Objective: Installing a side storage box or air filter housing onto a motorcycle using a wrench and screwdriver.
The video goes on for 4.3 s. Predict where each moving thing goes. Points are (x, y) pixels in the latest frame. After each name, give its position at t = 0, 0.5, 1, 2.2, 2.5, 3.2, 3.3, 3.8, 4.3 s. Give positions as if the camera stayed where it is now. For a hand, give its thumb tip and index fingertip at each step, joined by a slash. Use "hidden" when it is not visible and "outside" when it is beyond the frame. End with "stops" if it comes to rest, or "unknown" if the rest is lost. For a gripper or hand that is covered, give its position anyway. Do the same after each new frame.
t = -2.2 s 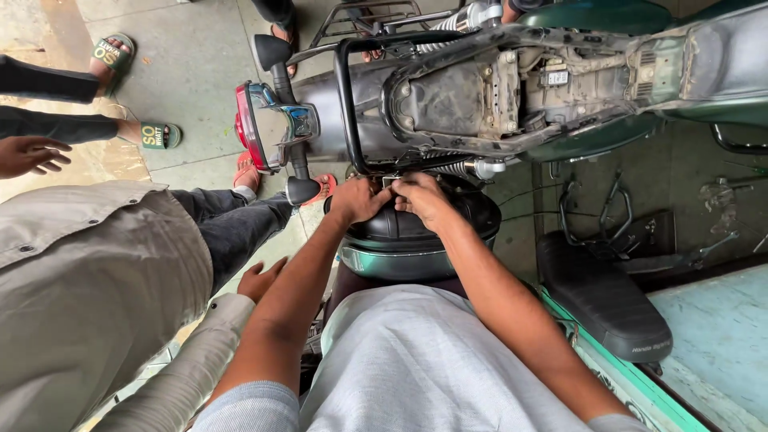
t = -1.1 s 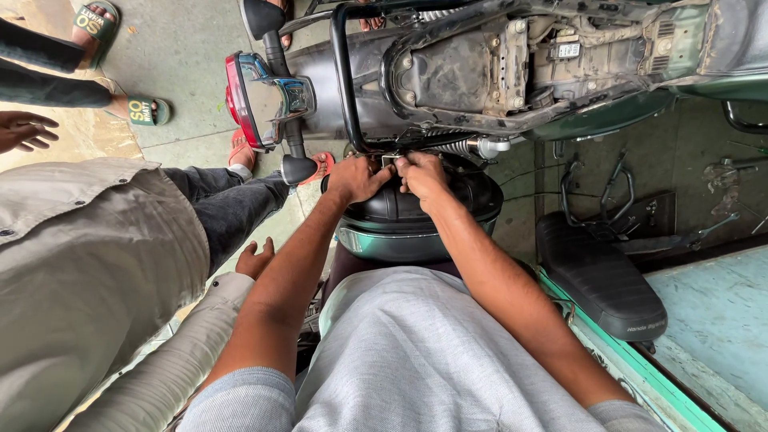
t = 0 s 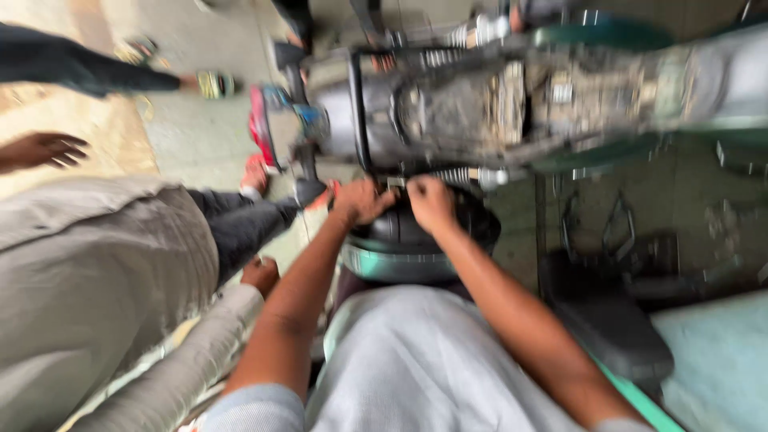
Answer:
silver metal bolt with spacers: hidden hidden hidden outside (463, 100) (515, 176) (521, 170) (496, 205) (471, 207)
left hand: (395, 196)/(371, 193) (361, 187)/(346, 174) (273, 155)/(265, 135) (329, 67)/(313, 29) (456, 130)/(469, 43) (525, 201)/(528, 163) (522, 196)/(529, 165) (497, 215)/(499, 185) (471, 219)/(470, 199)
right hand: (411, 182)/(409, 187) outside outside outside (486, 58)/(464, 61) (540, 167)/(534, 157) (544, 168)/(536, 160) (514, 211)/(501, 192) outside

